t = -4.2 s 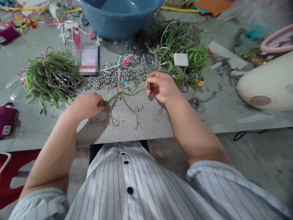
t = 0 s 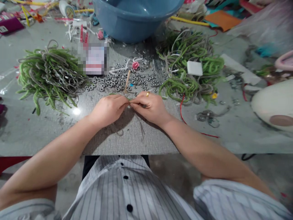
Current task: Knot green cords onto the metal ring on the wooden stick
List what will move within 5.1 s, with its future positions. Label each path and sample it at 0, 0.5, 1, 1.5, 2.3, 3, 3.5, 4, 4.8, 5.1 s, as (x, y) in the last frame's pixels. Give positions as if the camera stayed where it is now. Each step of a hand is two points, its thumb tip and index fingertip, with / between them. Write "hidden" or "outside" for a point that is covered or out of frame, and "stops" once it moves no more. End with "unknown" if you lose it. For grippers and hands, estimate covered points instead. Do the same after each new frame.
left hand: (127, 103)/(126, 107) (125, 103)/(127, 106) (118, 101)/(119, 102) (117, 101)/(118, 102) (123, 102)/(124, 104) (123, 104)/(124, 104) (125, 106)/(126, 104) (125, 107)/(125, 104) (122, 107)/(122, 105) (122, 107)/(122, 104)
right hand: (130, 104)/(127, 107) (129, 104)/(128, 106) (129, 103)/(127, 104) (128, 105)/(126, 105) (128, 104)/(126, 103) (129, 105)/(130, 107) (132, 105)/(132, 107) (138, 100)/(139, 101) (147, 85)/(149, 91) (149, 85)/(149, 91)

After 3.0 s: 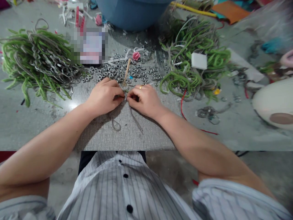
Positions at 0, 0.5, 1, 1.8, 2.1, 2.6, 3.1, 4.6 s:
left hand: (121, 98)/(122, 98) (123, 100)/(124, 98) (122, 101)/(123, 98) (120, 101)/(120, 99) (120, 101)/(120, 98) (121, 102)/(121, 98) (128, 97)/(125, 90) (122, 85)/(117, 94)
right hand: (128, 98)/(128, 101) (131, 99)/(131, 101) (137, 93)/(138, 95) (148, 78)/(149, 84) (149, 78)/(149, 84) (148, 78)/(150, 71) (135, 102)/(127, 74) (138, 102)/(135, 106)

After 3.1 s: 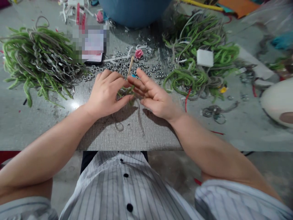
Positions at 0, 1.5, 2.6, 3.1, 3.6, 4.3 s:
green cord knotted with grey cord: (127, 92) (130, 93) (132, 93) (133, 93) (134, 93) (135, 91)
left hand: (131, 96)/(127, 89) (125, 83)/(120, 93) (130, 88)/(125, 95) (129, 89)/(123, 96) (130, 90)/(124, 96) (134, 92)/(126, 97)
right hand: (138, 101)/(130, 72) (141, 101)/(137, 105) (137, 97)/(134, 99) (141, 96)/(140, 98) (143, 92)/(142, 94) (135, 94)/(125, 89)

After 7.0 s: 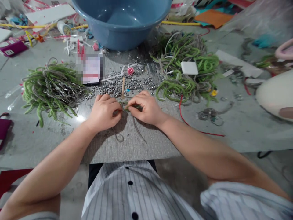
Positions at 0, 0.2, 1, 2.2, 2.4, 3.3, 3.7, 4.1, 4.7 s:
right hand: (129, 107)/(129, 110) (130, 109)/(129, 112) (128, 109)/(130, 112) (127, 109)/(126, 111) (126, 109)/(126, 111) (125, 111)/(123, 109) (125, 111)/(124, 109) (126, 111)/(124, 109) (131, 108)/(129, 99)

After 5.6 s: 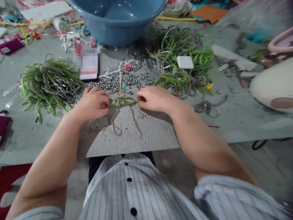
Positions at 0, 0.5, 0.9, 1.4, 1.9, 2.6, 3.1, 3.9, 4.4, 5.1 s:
green cord knotted with grey cord: (124, 102) (115, 103) (116, 104) (118, 102) (123, 102) (121, 102) (124, 103) (124, 104) stops
left hand: (105, 108)/(105, 110) (107, 109)/(107, 109) (101, 106)/(98, 106) (103, 99)/(109, 93) (109, 105)/(113, 104) (99, 105)/(105, 103) (118, 109)/(117, 102) (122, 109)/(121, 107) (122, 107)/(120, 107) (122, 106)/(121, 105)
right hand: (141, 102)/(141, 103) (117, 110)/(114, 105) (122, 108)/(121, 106) (129, 101)/(126, 101) (139, 100)/(138, 103) (142, 103)/(142, 105) (134, 117)/(128, 118) (125, 101)/(125, 103) (125, 109)/(123, 107) (125, 108)/(123, 104)

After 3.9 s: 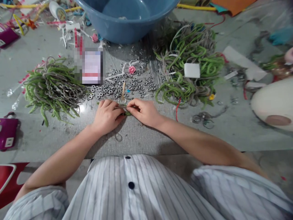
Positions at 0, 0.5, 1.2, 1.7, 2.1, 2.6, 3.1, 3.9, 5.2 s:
left hand: (124, 115)/(123, 113) (124, 113)/(122, 112) (124, 112)/(123, 111) (124, 113)/(123, 111) (124, 112)/(123, 110) (126, 114)/(125, 111) (117, 110)/(123, 110) (125, 112)/(124, 111) (122, 114)/(126, 114)
right hand: (127, 109)/(127, 110) (126, 116)/(125, 111) (126, 114)/(125, 110) (127, 110)/(124, 105) (128, 118)/(124, 97) (132, 133)/(126, 96) (121, 131)/(112, 131) (127, 108)/(129, 109) (127, 117)/(127, 114)

